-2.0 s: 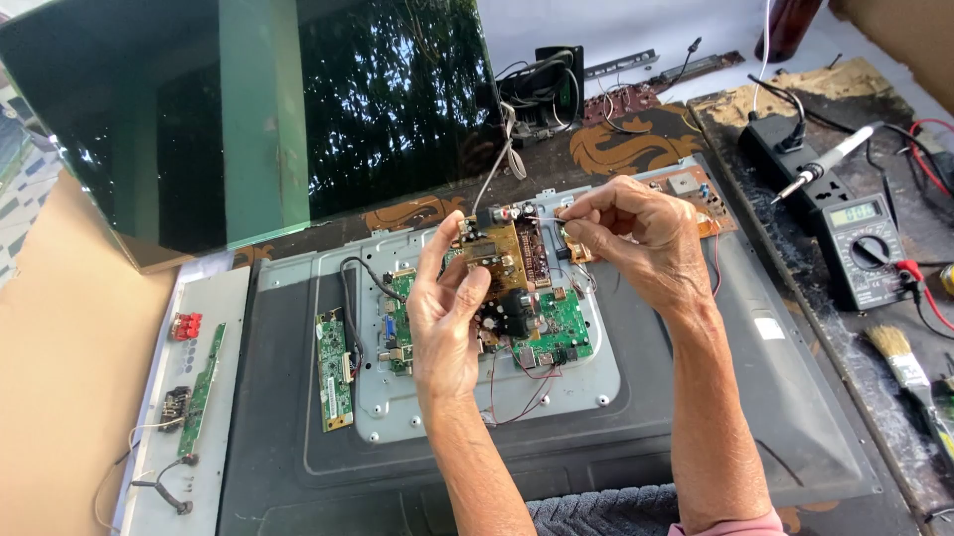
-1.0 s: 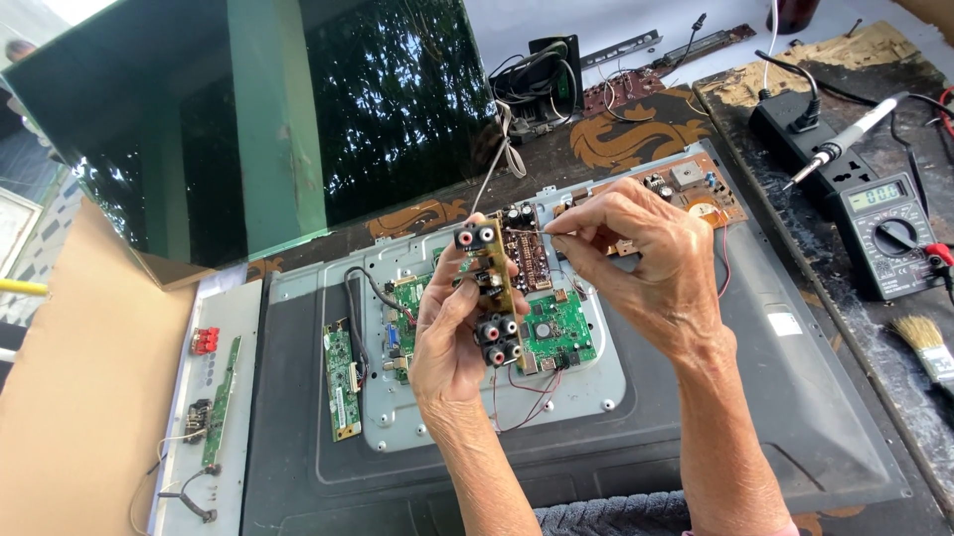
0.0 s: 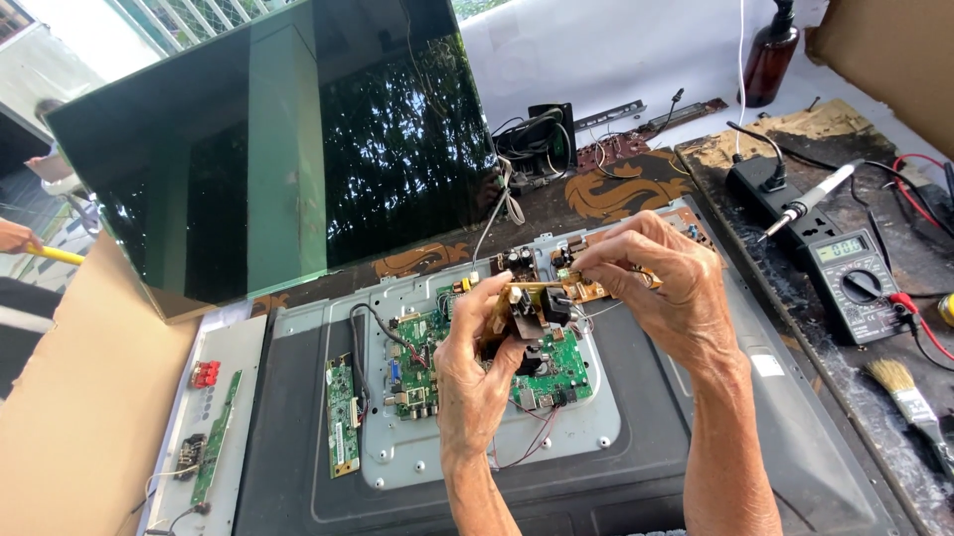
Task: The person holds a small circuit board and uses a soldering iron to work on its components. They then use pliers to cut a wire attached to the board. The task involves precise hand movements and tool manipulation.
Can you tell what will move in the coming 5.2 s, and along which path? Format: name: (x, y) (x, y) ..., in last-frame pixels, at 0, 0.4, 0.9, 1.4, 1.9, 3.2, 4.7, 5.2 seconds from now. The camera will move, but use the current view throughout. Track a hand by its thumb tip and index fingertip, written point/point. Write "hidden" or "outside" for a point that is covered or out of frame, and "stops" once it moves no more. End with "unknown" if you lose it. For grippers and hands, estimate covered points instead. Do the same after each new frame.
small yellow-brown circuit board with RCA jacks: (528, 314) (526, 314) (526, 331) (520, 330) (532, 335) (520, 324) (509, 345) (503, 348)
short thin wire: (568, 270) (567, 274) (566, 276) (572, 274) (569, 279) (555, 283) (563, 324) (556, 330)
left hand: (527, 327)/(504, 281) (519, 333)/(505, 281) (528, 333)/(506, 282) (521, 328)/(492, 277) (536, 341)/(515, 285) (525, 323)/(489, 274) (508, 346)/(481, 287) (508, 352)/(477, 288)
right hand: (584, 266)/(578, 266) (581, 270)/(574, 272) (571, 275)/(571, 273) (579, 271)/(582, 273) (581, 276)/(578, 278) (559, 285)/(563, 279) (566, 323)/(568, 318) (564, 326)/(564, 323)

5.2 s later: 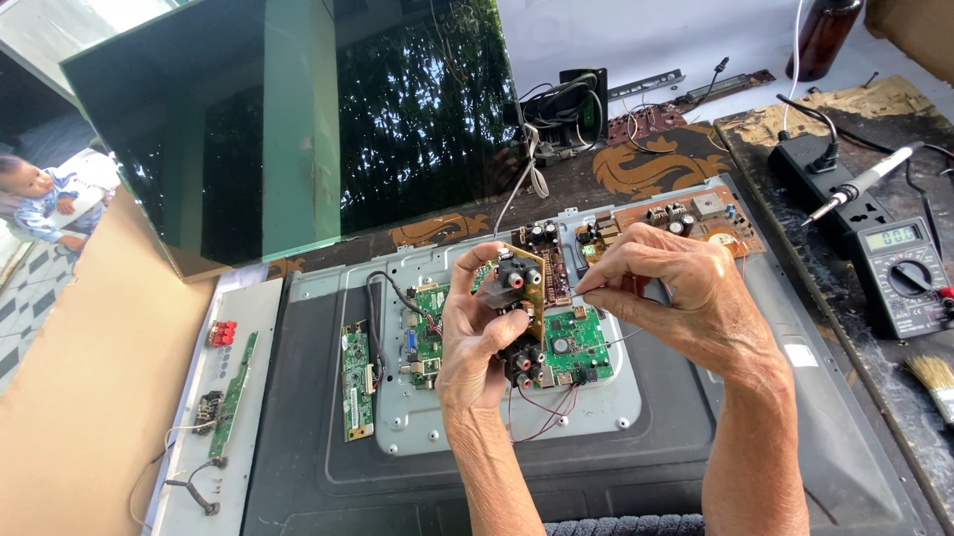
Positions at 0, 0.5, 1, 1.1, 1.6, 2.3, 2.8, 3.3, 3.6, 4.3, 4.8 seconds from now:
small yellow-brown circuit board with RCA jacks: (519, 313) (515, 312) (527, 298) (526, 298) (521, 297) (515, 294) (511, 294) stops
short thin wire: (574, 295) (569, 294) (575, 277) (576, 276) (567, 276) (536, 290) (526, 289) (524, 293) (529, 290) (539, 268) (538, 285)
left hand: (523, 316)/(494, 252) (525, 316)/(491, 254) (521, 302)/(490, 247) (523, 301)/(489, 248) (525, 300)/(490, 251) (514, 291)/(474, 249) (511, 289)/(470, 248) (505, 291)/(466, 250) (511, 289)/(461, 246) (509, 285)/(463, 246) (511, 291)/(475, 246)
right hand: (583, 292)/(583, 288) (579, 297)/(575, 291) (584, 281)/(583, 277) (586, 278)/(585, 272) (578, 271)/(577, 275) (541, 295)/(540, 282) (533, 286)/(534, 280) (533, 284)/(533, 285) (532, 282)/(532, 277) (550, 260)/(543, 262) (561, 276)/(547, 280)

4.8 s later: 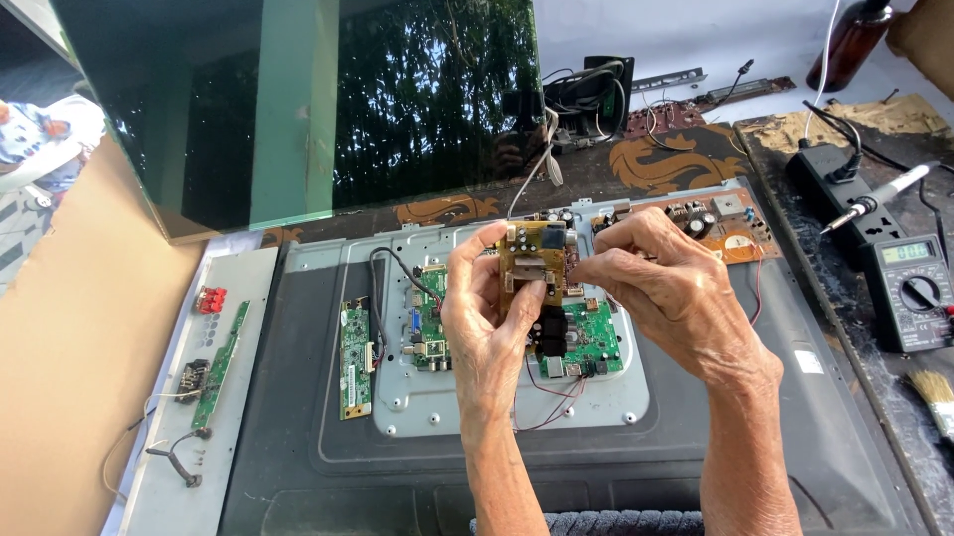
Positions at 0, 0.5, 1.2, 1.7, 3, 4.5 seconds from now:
left hand: (542, 281)/(506, 231) (540, 283)/(510, 231) (538, 282)/(502, 235) (530, 281)/(491, 232) (556, 289)/(493, 229) (538, 288)/(479, 237)
right hand: (595, 269)/(578, 273) (588, 275)/(568, 277) (576, 269)/(570, 267) (573, 262)/(568, 263) (582, 257)/(575, 266) (574, 268)/(576, 259)

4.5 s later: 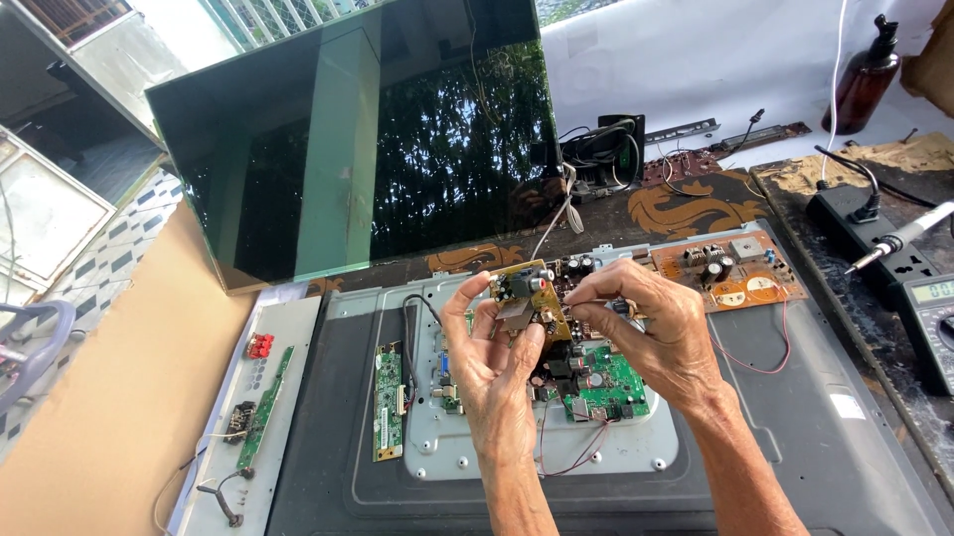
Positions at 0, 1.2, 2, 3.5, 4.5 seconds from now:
small yellow-brown circuit board with RCA jacks: (532, 314) (556, 337) (554, 328) (567, 328) (556, 326)
short thin wire: (565, 304) (580, 325) (584, 302) (575, 312) hidden
left hand: (537, 328)/(487, 284) (561, 338)/(519, 289) (544, 331)/(504, 291) (554, 323)/(534, 287) (540, 318)/(527, 305)
right hand: (571, 310)/(573, 302) (595, 319)/(588, 323) (596, 298)/(593, 297) (586, 310)/(587, 307) (570, 315)/(564, 311)

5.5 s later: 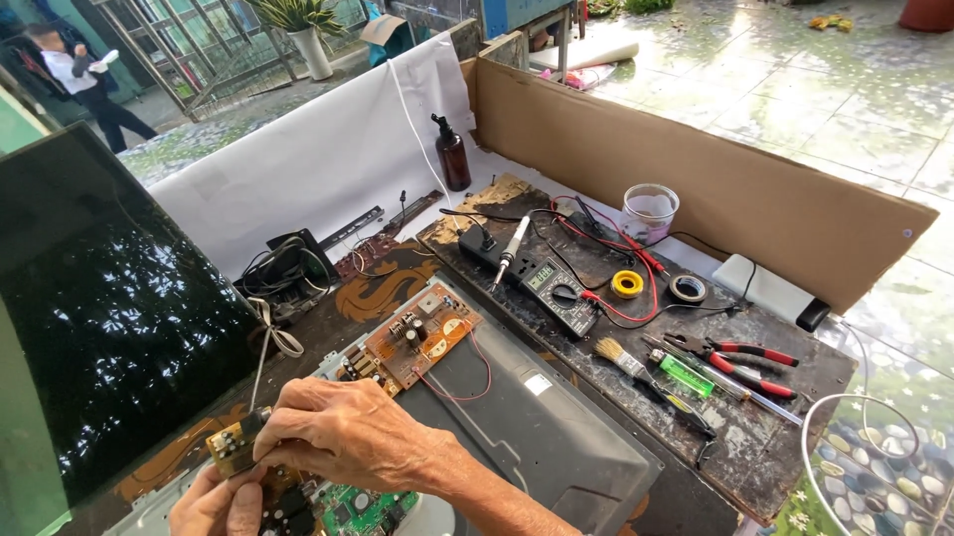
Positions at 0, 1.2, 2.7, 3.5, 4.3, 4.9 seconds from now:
small yellow-brown circuit board with RCA jacks: (253, 465) (263, 477) (246, 482) (257, 482) stops
short thin wire: hidden (275, 450) (299, 433) (301, 437) (302, 447) (294, 465)
left hand: (260, 476)/(269, 468) (273, 474)/(264, 465) (252, 483)/(253, 472) (254, 487)/(257, 483) (256, 498)/(251, 511) (252, 495)/(252, 494)
right hand: (267, 448)/(261, 453) (282, 446)/(278, 443) (311, 429)/(308, 427) (310, 429)/(305, 431) (309, 437)/(307, 438) (299, 455)/(299, 457)

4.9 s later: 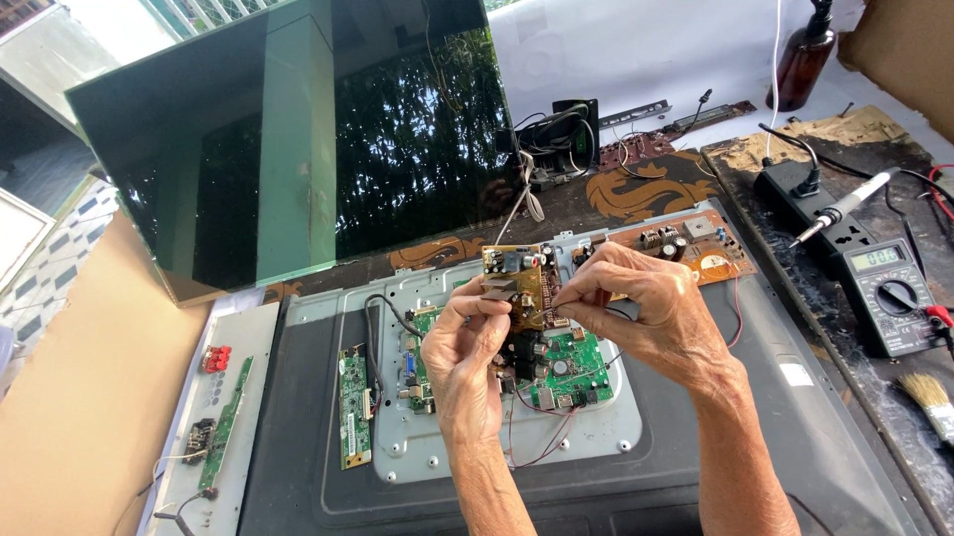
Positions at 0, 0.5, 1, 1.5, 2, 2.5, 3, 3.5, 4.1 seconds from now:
small yellow-brown circuit board with RCA jacks: (517, 305) (511, 304) (516, 310) (514, 308) (510, 307) (508, 308) (497, 308) (499, 310) (499, 323)
short thin wire: (550, 308) (542, 305) (560, 297) (549, 298) (549, 293) (543, 293) (521, 317) (526, 304) (522, 308)
left hand: (506, 313)/(505, 312) (504, 313)/(504, 310) (499, 321)/(495, 328) (505, 319)/(507, 323) (501, 317)/(490, 320) (518, 313)/(470, 270) (511, 308)/(463, 273) (507, 310)/(462, 274) (520, 319)/(446, 260)
right hand: (557, 303)/(557, 305) (552, 302)/(554, 302) (568, 295)/(571, 293) (556, 295)/(559, 297) (558, 292)/(558, 293) (547, 294)/(548, 289) (521, 328)/(533, 291) (528, 303)/(531, 304) (526, 306)/(529, 301)

